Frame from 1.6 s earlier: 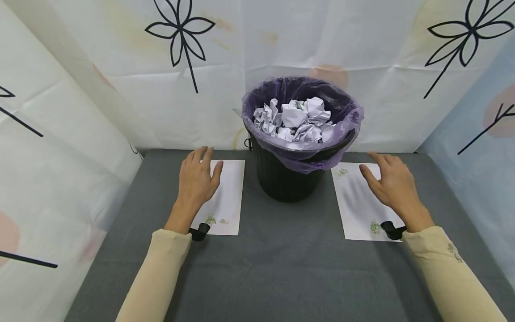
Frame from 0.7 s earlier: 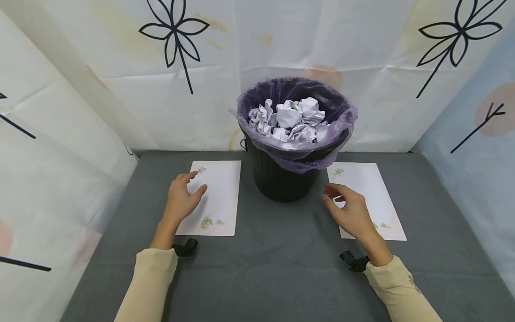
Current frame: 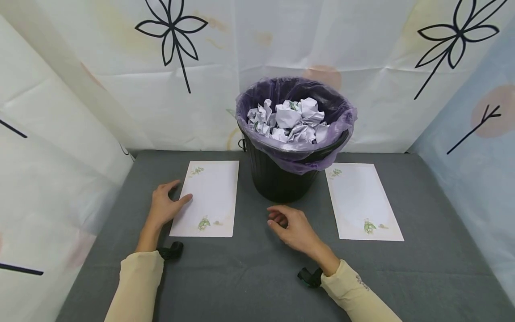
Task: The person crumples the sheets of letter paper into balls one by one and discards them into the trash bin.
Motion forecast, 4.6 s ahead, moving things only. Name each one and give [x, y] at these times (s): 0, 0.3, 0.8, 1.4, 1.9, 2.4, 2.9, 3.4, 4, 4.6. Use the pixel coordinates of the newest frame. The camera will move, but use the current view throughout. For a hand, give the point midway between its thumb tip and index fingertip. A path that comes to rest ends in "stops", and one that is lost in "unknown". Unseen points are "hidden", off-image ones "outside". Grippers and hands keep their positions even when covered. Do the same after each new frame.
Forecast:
white letter paper with floral print: [208, 199] [208, 199] [208, 199] [208, 198] [207, 198] [206, 196] [204, 194] [210, 201] [214, 204] [220, 193]
left hand: [181, 189] [179, 189] [179, 194] [178, 197] [179, 198] [180, 198] [178, 189] [174, 179] [171, 176] [171, 183]
right hand: [266, 217] [247, 212] [229, 202] [229, 201] [229, 194] [228, 193] [228, 191] [233, 195] [243, 203] [263, 214]

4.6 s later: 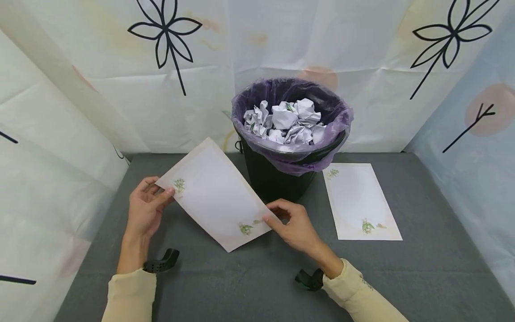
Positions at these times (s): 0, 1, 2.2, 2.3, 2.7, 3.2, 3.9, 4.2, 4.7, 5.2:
white letter paper with floral print: [217, 197] [255, 188] [275, 192] [277, 192] [279, 195] [278, 195] [275, 198] [271, 196] [272, 193] [275, 195]
left hand: [167, 186] [193, 197] [244, 184] [248, 184] [243, 174] [254, 193] [257, 187] [258, 187] [263, 189] [268, 190]
right hand: [261, 216] [313, 196] [323, 190] [321, 190] [317, 190] [319, 190] [304, 196] [293, 199] [285, 201] [283, 201]

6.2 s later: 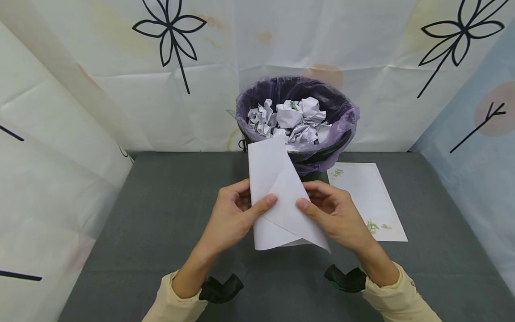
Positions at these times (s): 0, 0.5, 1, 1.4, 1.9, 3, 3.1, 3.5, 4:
white letter paper with floral print: [281, 196] [281, 199] [286, 200] [284, 204] [277, 201] [284, 207] [285, 208] [288, 207] [295, 206]
left hand: [274, 193] [273, 192] [276, 196] [273, 199] [258, 187] [269, 197] [271, 199] [273, 196] [282, 218]
right hand: [295, 198] [294, 201] [296, 202] [295, 202] [311, 209] [294, 203] [293, 203] [295, 201] [299, 193]

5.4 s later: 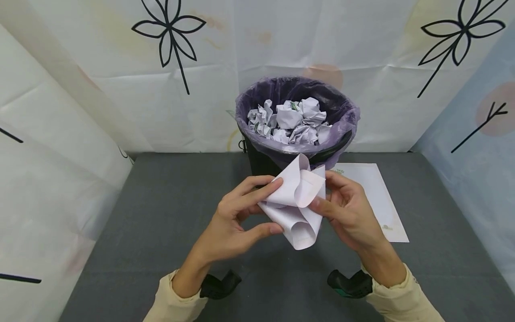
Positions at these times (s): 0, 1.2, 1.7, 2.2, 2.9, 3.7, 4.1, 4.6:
white letter paper with floral print: [297, 202] [289, 189] [285, 186] [288, 182] [288, 182] [295, 180] [296, 177] [297, 176]
left hand: [281, 207] [272, 192] [270, 191] [273, 185] [271, 177] [286, 189] [281, 182] [281, 181]
right hand: [305, 190] [308, 180] [301, 193] [300, 187] [300, 183] [309, 180] [315, 183] [310, 185]

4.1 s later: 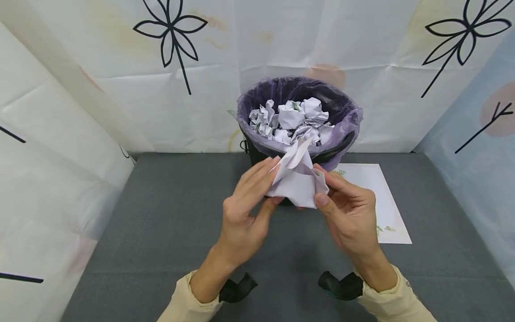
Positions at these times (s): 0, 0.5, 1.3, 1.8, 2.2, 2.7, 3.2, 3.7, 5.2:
white letter paper with floral print: [298, 179] [299, 177] [299, 181] [298, 177] [298, 177] [292, 179] [291, 176] [295, 183] [298, 196]
left hand: [283, 183] [283, 182] [284, 188] [282, 182] [272, 170] [272, 175] [272, 177] [287, 187] [294, 198]
right hand: [317, 185] [312, 186] [313, 193] [313, 188] [312, 189] [307, 192] [304, 191] [314, 202] [314, 200]

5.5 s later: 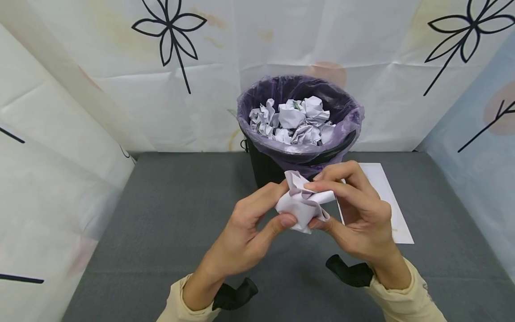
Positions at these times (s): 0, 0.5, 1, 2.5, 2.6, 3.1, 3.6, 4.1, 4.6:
white letter paper with floral print: [303, 203] [304, 206] [305, 210] [292, 194] [287, 193] [292, 188] [298, 189] [301, 188] [295, 189]
left hand: [298, 205] [295, 198] [298, 202] [286, 186] [285, 185] [289, 185] [292, 186] [286, 185] [285, 180]
right hand: [310, 210] [309, 209] [310, 214] [300, 196] [299, 195] [303, 194] [313, 179] [309, 182] [306, 191]

